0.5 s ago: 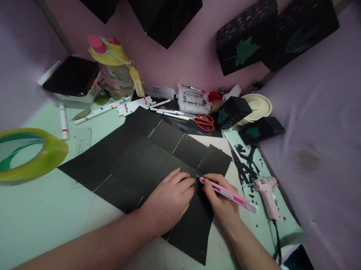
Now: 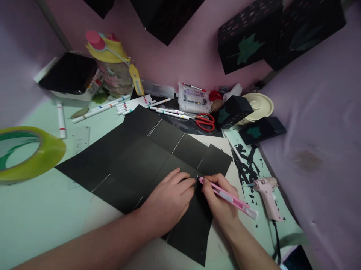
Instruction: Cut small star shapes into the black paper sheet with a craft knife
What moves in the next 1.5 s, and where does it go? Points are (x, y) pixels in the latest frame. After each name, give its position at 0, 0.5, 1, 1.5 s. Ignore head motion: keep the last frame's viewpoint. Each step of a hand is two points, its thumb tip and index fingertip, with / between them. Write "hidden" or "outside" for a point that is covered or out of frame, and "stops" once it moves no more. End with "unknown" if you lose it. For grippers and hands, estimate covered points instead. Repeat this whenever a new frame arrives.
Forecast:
pink pen-style craft knife: (228, 197) (227, 198) (222, 210) (223, 212)
right hand: (204, 180)/(204, 185) (204, 180)/(204, 187) (202, 185)/(202, 192) (202, 186)/(203, 193)

